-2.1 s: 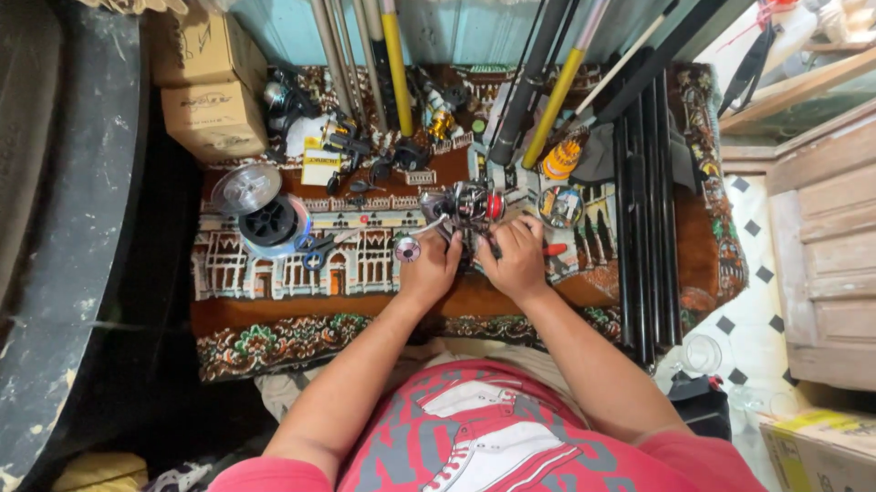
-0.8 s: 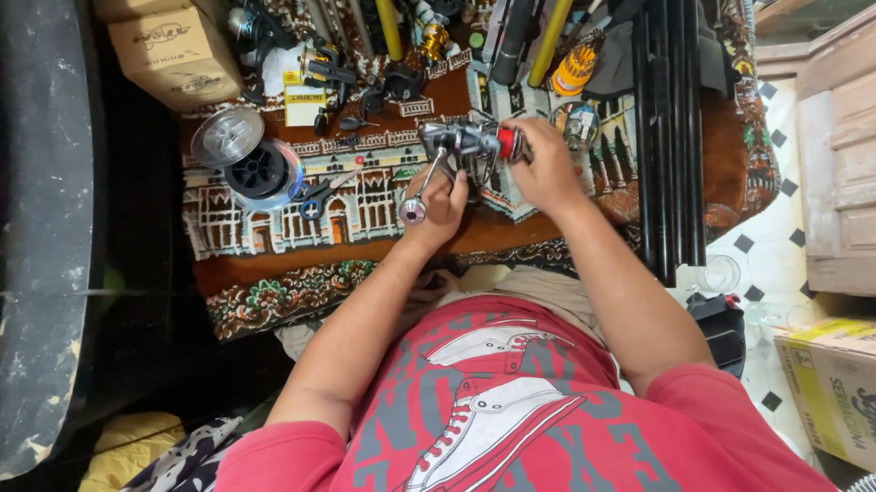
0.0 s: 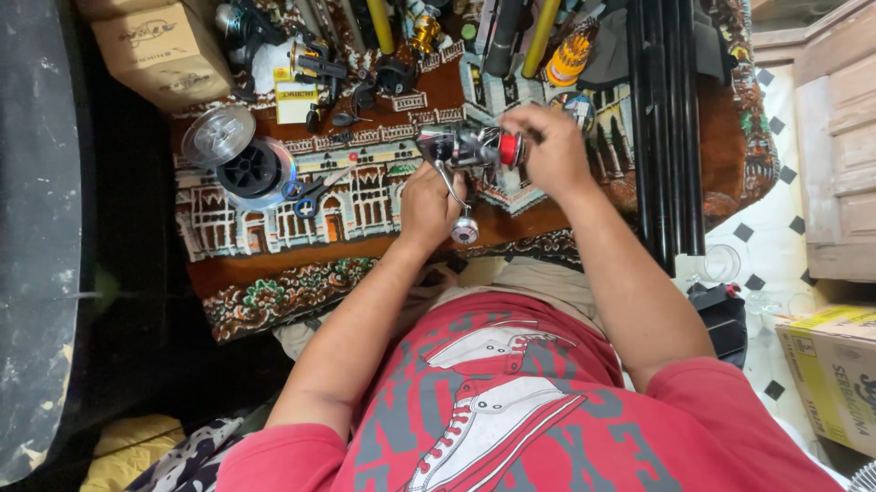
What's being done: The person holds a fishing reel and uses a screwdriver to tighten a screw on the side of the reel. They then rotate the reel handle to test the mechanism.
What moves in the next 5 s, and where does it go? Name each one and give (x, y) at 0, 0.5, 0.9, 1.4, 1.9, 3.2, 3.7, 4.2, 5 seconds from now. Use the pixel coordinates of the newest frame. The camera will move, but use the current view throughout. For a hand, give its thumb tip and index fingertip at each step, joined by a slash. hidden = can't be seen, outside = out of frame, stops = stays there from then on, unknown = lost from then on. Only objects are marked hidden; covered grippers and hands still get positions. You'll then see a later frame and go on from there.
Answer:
silver spinning reel with red spool: (474, 146) (478, 137) (488, 142) (474, 131) (475, 140) (474, 139) (477, 144) (484, 160) (479, 161)
small dark-handled screwdriver: (531, 135) (522, 186) (549, 116) (514, 185) (541, 135) (547, 138) hidden hidden hidden
left hand: (462, 174)/(457, 192) (468, 166)/(461, 186) (473, 171)/(466, 188) (465, 163)/(462, 184) (464, 171)/(456, 196) (475, 165)/(465, 178) (482, 168)/(468, 174) (440, 174)/(453, 152) (466, 132)/(469, 157)
right hand: (504, 124)/(501, 125) (492, 173)/(508, 162) (522, 106)/(520, 107) (491, 175)/(500, 168) (511, 128)/(507, 128) (520, 121)/(526, 121) (531, 142)/(499, 127) (532, 141)/(497, 131) (527, 150)/(499, 132)

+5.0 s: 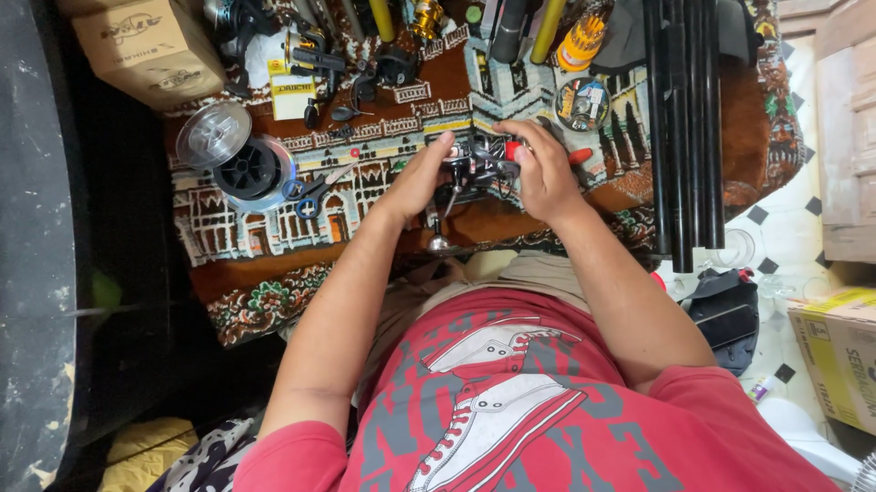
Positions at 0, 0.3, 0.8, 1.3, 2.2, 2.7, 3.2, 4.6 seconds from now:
small dark-handled screwdriver: hidden hidden (521, 204) (555, 131) (553, 131) (543, 199) (537, 169) (552, 167)
left hand: (462, 128)/(466, 152) (466, 133)/(469, 156) (468, 131)/(474, 173) (455, 144)/(466, 176) (459, 145)/(458, 184) (459, 142)/(462, 183) (459, 142)/(460, 185) (459, 136)/(470, 154)
right hand: (526, 145)/(496, 126) (525, 148)/(501, 124) (505, 198)/(511, 182) (522, 123)/(527, 118) (523, 122)/(526, 116) (518, 186)/(526, 185) (520, 155)/(514, 160) (521, 160)/(531, 141)

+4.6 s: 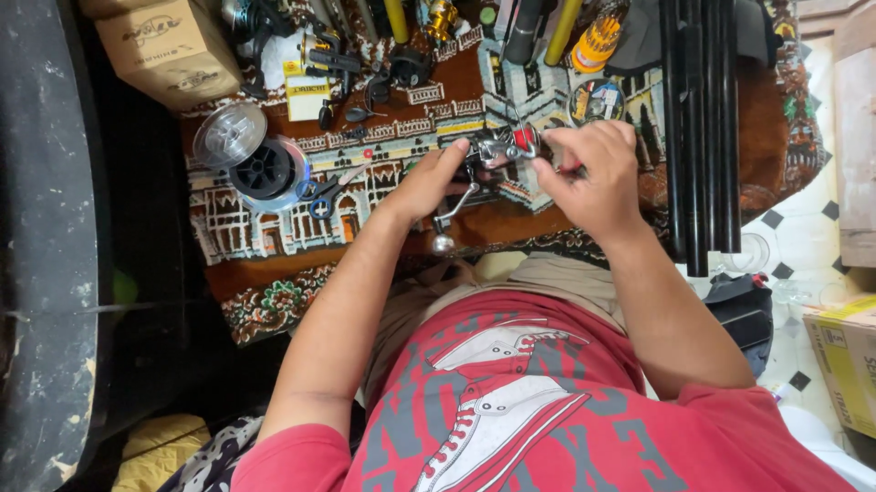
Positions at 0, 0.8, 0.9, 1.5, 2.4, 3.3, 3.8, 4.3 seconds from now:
small dark-handled screwdriver: (564, 167) (547, 184) (548, 197) (561, 123) (568, 167) hidden hidden hidden
left hand: (470, 135)/(482, 153) (471, 144)/(478, 173) (471, 142)/(480, 172) (468, 148)/(475, 178) (467, 152)/(465, 186) (455, 154)/(461, 188) (448, 138)/(457, 129) (458, 121)/(469, 100)
right hand: (532, 159)/(543, 140) (524, 176)/(535, 179) (521, 189)/(532, 183) (532, 112)/(523, 111) (536, 153)/(548, 153) (524, 181)/(520, 136) (527, 146)/(510, 129) (527, 146)/(512, 143)

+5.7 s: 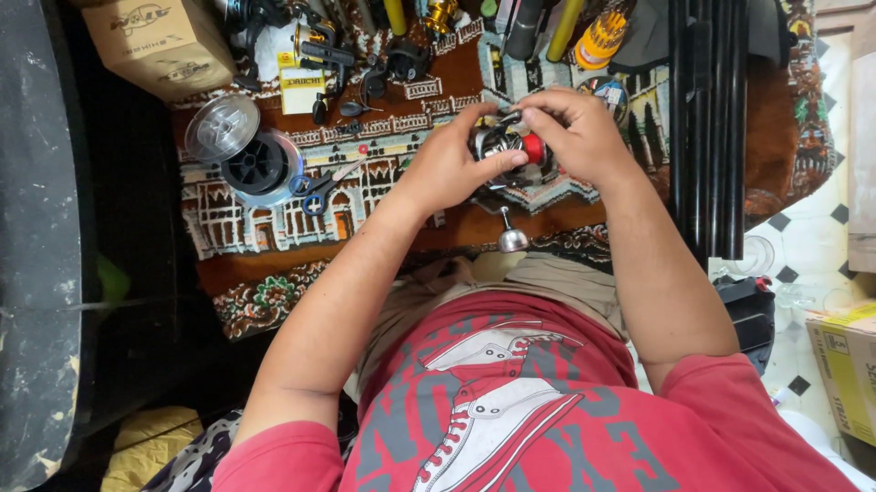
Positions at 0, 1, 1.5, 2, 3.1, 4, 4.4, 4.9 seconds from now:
silver spinning reel with red spool: (504, 149) (495, 147) (493, 130) (495, 125) (499, 130) (485, 140) (496, 141) (496, 125)
small dark-handled screwdriver: hidden hidden (544, 156) (540, 157) (554, 105) (545, 154) (550, 164) (542, 160)
left hand: (518, 162)/(493, 112) (496, 130)/(483, 127) (462, 186)/(470, 172) (490, 158)/(465, 86) (486, 159)/(470, 95) (480, 161)/(493, 164) (502, 180)/(495, 185) (497, 176)/(478, 178)
right hand: (530, 117)/(519, 111) (503, 191)/(522, 156) (516, 156)/(526, 161) (516, 154)/(523, 161) (533, 98)/(520, 87) (502, 156)/(513, 149) (510, 169)/(526, 163) (512, 161)/(524, 158)

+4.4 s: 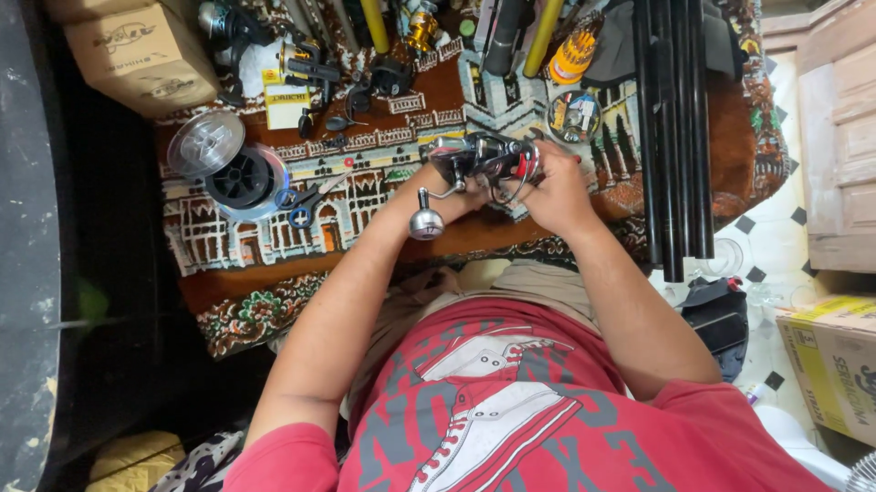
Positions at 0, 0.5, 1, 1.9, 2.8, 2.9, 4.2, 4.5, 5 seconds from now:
silver spinning reel with red spool: (485, 156) (484, 141) (485, 133) (470, 123) (466, 122) (468, 124) (463, 137) (461, 123) (461, 139)
small dark-handled screwdriver: (537, 178) (529, 173) (529, 178) (512, 177) (512, 181) (522, 178) (530, 142) (510, 180) (532, 139)
left hand: (491, 193)/(485, 198) (486, 189)/(468, 192) (484, 165)/(467, 184) (483, 158)/(472, 177) (471, 161)/(463, 191) (474, 164)/(463, 194) (468, 171)/(456, 196) (467, 163)/(461, 190) (474, 176)/(459, 201)
right hand: (499, 182)/(514, 176) (501, 175)/(512, 172) (508, 165)/(515, 166) (489, 170)/(498, 163) (491, 173)/(496, 158) (500, 162)/(502, 157) (503, 137)/(498, 129) (484, 173)/(496, 159) (509, 127)/(502, 127)

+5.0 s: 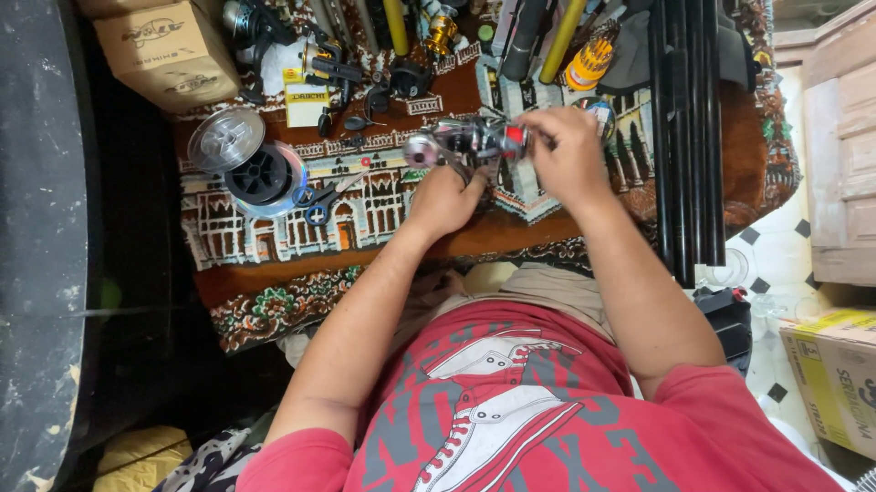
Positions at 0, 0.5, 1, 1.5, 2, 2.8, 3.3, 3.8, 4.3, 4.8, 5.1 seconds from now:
small dark-handled screwdriver: (546, 139) (551, 158) (519, 181) (548, 144) (526, 190) (521, 190) (539, 192) (537, 165) (557, 149) (525, 196) (544, 168)
left hand: (488, 175)/(472, 200) (488, 168)/(472, 191) (486, 165)/(472, 185) (488, 175)/(476, 201) (484, 167)/(474, 202) (482, 172)/(471, 196) (481, 173)/(470, 202) (482, 176)/(467, 205) (481, 176)/(458, 212) (479, 171)/(467, 198) (484, 174)/(473, 199)
right hand: (524, 127)/(517, 127) (523, 137)/(529, 133) (496, 176)/(506, 165) (526, 130)/(521, 129) (502, 178)/(513, 176) (496, 183)/(512, 184) (507, 170)/(519, 170) (512, 156)/(514, 155) (529, 126)/(534, 122) (498, 190)/(507, 179) (513, 149)/(522, 150)

